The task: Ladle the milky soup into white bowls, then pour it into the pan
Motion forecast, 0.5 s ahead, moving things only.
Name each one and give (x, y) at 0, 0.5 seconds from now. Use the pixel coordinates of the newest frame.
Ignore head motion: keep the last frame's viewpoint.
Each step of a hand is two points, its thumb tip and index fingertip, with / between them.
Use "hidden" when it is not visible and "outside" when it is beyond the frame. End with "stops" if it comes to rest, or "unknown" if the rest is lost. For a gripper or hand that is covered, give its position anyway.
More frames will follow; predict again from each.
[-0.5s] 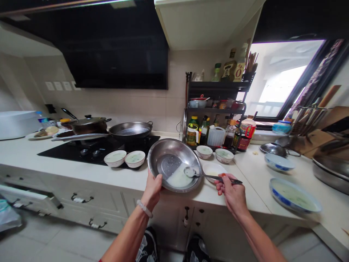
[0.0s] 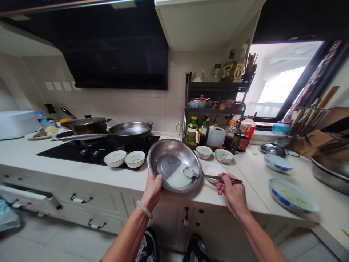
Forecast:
metal ladle with dark handle: (213, 177) (233, 174)
right hand: (221, 172)/(220, 176) (242, 171)/(241, 173)

